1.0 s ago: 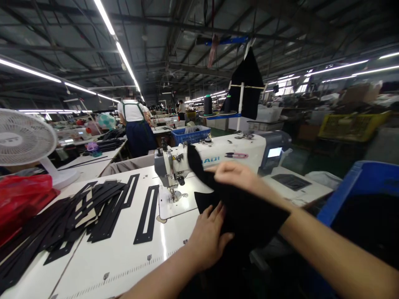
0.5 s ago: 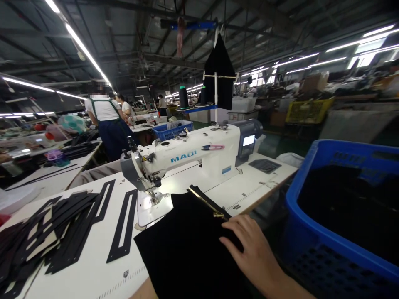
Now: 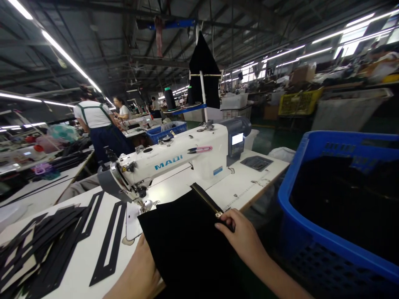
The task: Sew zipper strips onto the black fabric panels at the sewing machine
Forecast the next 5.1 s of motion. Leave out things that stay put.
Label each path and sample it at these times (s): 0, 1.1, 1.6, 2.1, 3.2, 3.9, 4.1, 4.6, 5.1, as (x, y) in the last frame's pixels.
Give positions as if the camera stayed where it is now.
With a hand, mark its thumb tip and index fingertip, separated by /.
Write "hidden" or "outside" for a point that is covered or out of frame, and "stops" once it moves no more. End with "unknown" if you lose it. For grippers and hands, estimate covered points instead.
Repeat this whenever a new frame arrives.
black fabric panel with gold zipper: (190, 248) (209, 249) (213, 268) (200, 227) (189, 218) (183, 224) (188, 226) (183, 221) (189, 218)
left hand: (177, 257)/(180, 232) (160, 228)/(162, 208) (179, 215)/(183, 221) (146, 243)/(158, 220) (167, 255)/(155, 211) (168, 257)/(157, 212) (167, 259)/(158, 212) stops
right hand: (220, 224)/(222, 223) (230, 211)/(230, 216) unknown

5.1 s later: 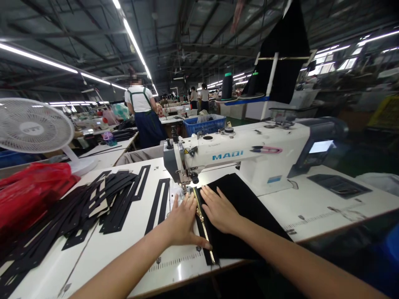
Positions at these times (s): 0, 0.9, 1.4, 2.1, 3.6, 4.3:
black fabric panel with gold zipper: (238, 216) (238, 219) (234, 223) (239, 238) (239, 224) (226, 207)
black slotted zipper strip: (158, 205) (162, 237) (180, 245) (179, 252) (185, 240) (197, 225)
left hand: (212, 247)/(200, 198) (168, 291)/(167, 229) (164, 285)/(176, 235) (163, 216)/(171, 208) (185, 213)/(195, 206) (185, 203)/(193, 199)
right hand: (202, 204)/(198, 191) (203, 208)/(199, 194) (201, 206)/(194, 195) (200, 222)/(196, 205) (200, 222)/(195, 200) (196, 212)/(187, 197)

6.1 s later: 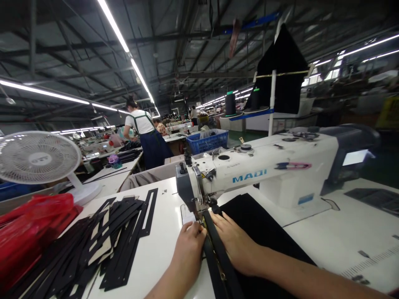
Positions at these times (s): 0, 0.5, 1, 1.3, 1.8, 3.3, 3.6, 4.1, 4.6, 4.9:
black fabric panel with gold zipper: (256, 241) (268, 257) (268, 256) (270, 252) (256, 232) (247, 222) (246, 221) (248, 229) (243, 217) (241, 211)
black slotted zipper strip: (216, 256) (215, 259) (214, 257) (216, 256) (211, 236) (211, 237) (210, 234) (208, 238) (207, 229) (206, 221)
left hand: (203, 238)/(212, 235) (201, 260)/(214, 248) (204, 261)/(214, 251) (206, 263)/(218, 254) (203, 241)/(211, 236) (217, 266)/(221, 267) (217, 266)/(221, 269) (204, 264)/(216, 258) (205, 244)/(212, 241) (202, 235)/(209, 231)
right hand: (211, 242)/(201, 222) outside outside outside (219, 272)/(216, 278) (211, 222)/(213, 229) (208, 210)/(210, 216) (229, 270)/(211, 262) (221, 250)/(209, 249) (219, 238)/(208, 235)

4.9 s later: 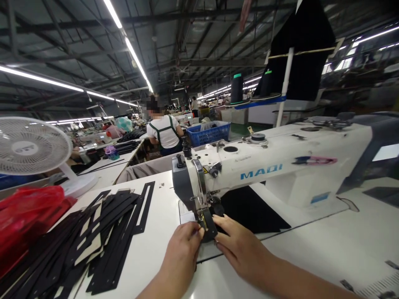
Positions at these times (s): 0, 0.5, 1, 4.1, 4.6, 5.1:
black fabric panel with gold zipper: (246, 212) (246, 210) (243, 205) hidden (250, 245) (260, 264)
black slotted zipper strip: (206, 221) (205, 221) (203, 219) hidden (239, 222) (232, 216)
left hand: (201, 237)/(209, 233) (201, 239)/(206, 238) (200, 229)/(202, 228) unknown
right hand: (220, 241)/(208, 237) (218, 235)/(206, 229) (212, 224)/(203, 225) unknown

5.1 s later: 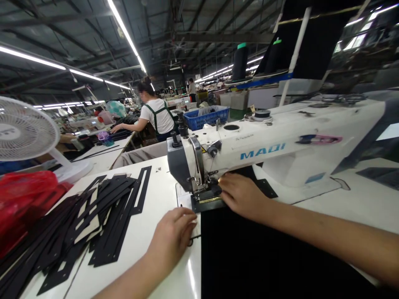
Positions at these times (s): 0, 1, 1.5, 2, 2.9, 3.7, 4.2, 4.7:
black fabric panel with gold zipper: (252, 237) (256, 233) (255, 236) (251, 231) (228, 274) (248, 279) (294, 248) (261, 246)
black slotted zipper strip: (228, 196) (236, 192) (236, 188) (234, 187) (231, 249) (231, 219) (220, 250) (209, 249)
left hand: (194, 223)/(201, 220) (197, 211)/(201, 213) (199, 206)/(199, 211) (196, 203)/(198, 208) (224, 246)/(222, 231) (225, 223)/(226, 226) (211, 267)/(220, 279) (198, 230)/(211, 221)
right hand: (214, 199)/(215, 198) (208, 208)/(201, 205) (208, 204)/(202, 204) (207, 203)/(201, 203) (250, 276)/outside outside unknown

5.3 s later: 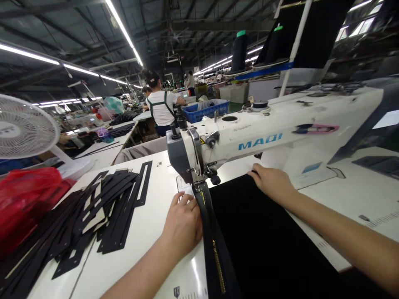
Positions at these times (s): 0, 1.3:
black fabric panel with gold zipper: (262, 237) (256, 222)
left hand: (198, 219)/(204, 220) (196, 217)/(206, 204)
right hand: (250, 172)/(254, 174) (208, 223)/(204, 216)

